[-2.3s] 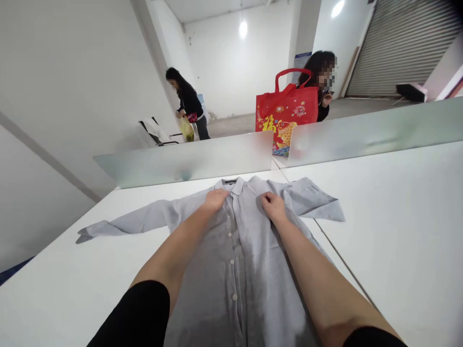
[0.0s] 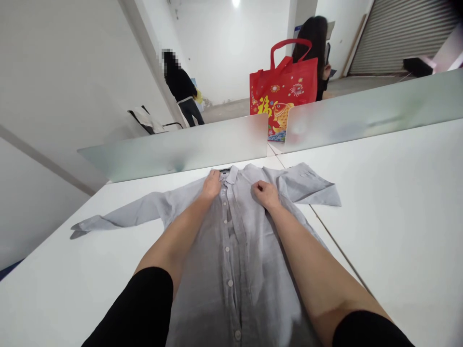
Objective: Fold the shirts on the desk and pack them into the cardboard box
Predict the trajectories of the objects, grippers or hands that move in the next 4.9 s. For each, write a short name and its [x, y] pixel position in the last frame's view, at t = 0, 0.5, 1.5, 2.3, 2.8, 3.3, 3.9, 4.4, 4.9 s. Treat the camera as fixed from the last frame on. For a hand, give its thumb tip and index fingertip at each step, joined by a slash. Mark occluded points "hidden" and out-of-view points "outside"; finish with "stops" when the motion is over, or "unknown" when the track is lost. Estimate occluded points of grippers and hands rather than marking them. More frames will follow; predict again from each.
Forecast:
light grey button-up shirt: [232, 237] [233, 236] [232, 233] [232, 234] [232, 233] [233, 234] [235, 236] [232, 231] [231, 226]
left hand: [218, 178]/[222, 177] [225, 178]/[226, 180] [142, 202]/[146, 201] [209, 193]/[207, 183] [178, 190]/[182, 189] [175, 190]/[177, 187] [170, 185]/[175, 184] [184, 190]/[182, 180] [160, 203]/[162, 198]
right hand: [256, 187]/[254, 191] [261, 182]/[258, 183] [257, 187]/[255, 188] [256, 186]/[254, 182] [255, 180]/[252, 180] [254, 172]/[253, 172] [255, 168]/[255, 166] [247, 169]/[248, 163] unknown

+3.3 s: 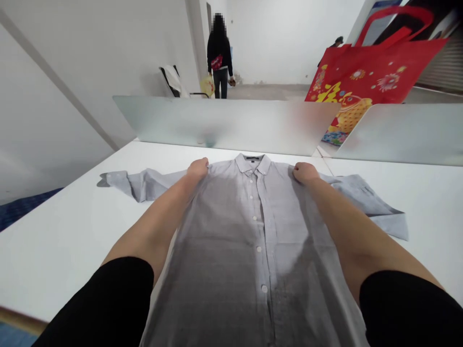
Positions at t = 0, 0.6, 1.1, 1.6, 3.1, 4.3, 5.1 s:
light grey button-up shirt: [258, 231] [260, 234] [261, 229] [259, 223] [257, 244] [257, 244] [259, 249]
left hand: [206, 168]/[208, 166] [203, 161]/[206, 161] [218, 171]/[217, 160] [190, 178]/[192, 173] [190, 227]/[189, 221] [253, 342]/[262, 343] [248, 302]/[250, 312]
right hand: [296, 171]/[294, 171] [299, 167]/[297, 165] [293, 167]/[293, 160] unknown

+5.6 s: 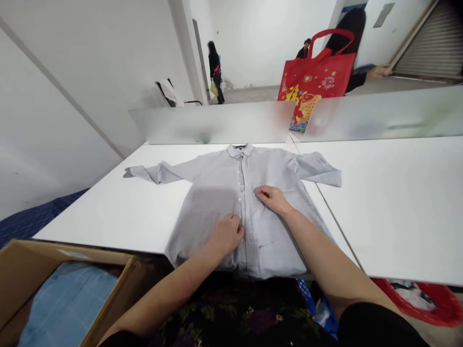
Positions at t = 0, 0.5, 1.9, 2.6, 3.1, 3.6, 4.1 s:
left hand: [241, 226]/[240, 229] [244, 220]/[240, 229] [238, 240]/[245, 245] [241, 175]/[238, 173] [238, 170]/[240, 173] [241, 171]/[241, 167] [239, 168]/[241, 162]
right hand: [259, 194]/[256, 197] [258, 194]/[256, 197] [258, 194]/[257, 197] [258, 193]/[258, 197] [258, 193]/[258, 197] [248, 177]/[250, 179] [244, 172]/[245, 176]

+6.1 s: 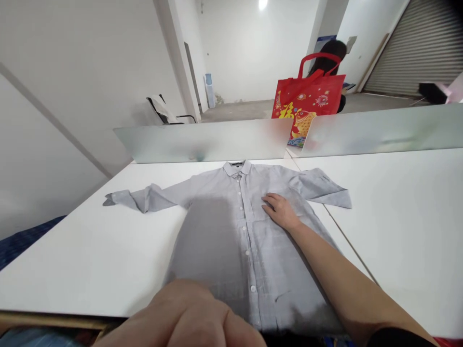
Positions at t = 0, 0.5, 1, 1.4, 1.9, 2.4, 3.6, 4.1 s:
light grey button-up shirt: [245, 222] [245, 222] [245, 222] [245, 222] [244, 223] [244, 223] [247, 230] [247, 235]
right hand: [264, 205]/[261, 199] [264, 205]/[261, 199] [262, 205]/[259, 198] [262, 204]/[258, 202] [258, 213]/[257, 216] [259, 213]/[257, 215] stops

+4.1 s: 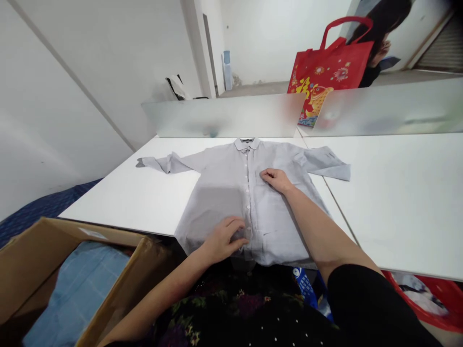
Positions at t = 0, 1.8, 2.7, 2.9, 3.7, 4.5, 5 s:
left hand: [248, 243]/[249, 231] [241, 268]/[236, 273] [242, 279]/[246, 260] [211, 261]/[220, 247] unknown
right hand: [264, 176]/[261, 178] [271, 282]/[261, 268] [266, 292]/[261, 291] [288, 280]/[273, 275] [241, 197]/[242, 182] [248, 191]/[249, 178] [269, 175]/[267, 173]

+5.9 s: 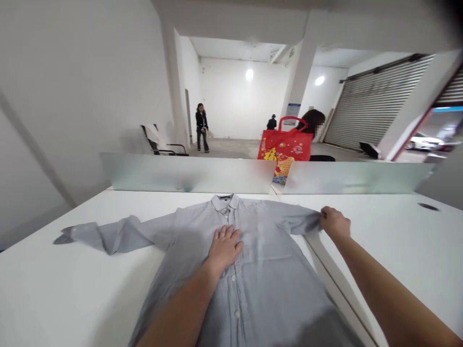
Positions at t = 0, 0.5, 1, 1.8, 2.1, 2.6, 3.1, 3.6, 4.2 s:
left hand: [241, 243]/[240, 232] [241, 244]/[239, 233] [240, 244]/[239, 233] [241, 244]/[239, 233] [241, 243]/[239, 234] [241, 244]/[239, 233] [242, 242]/[238, 236] [238, 238]/[232, 229] [208, 219]/[186, 212]
right hand: [325, 220]/[321, 217] [336, 225]/[332, 220] [332, 233]/[332, 235] [317, 215]/[317, 227] [310, 216]/[310, 219] [364, 207]/[361, 206] [281, 203]/[277, 202] [273, 224]/[270, 225] [269, 221]/[268, 218]

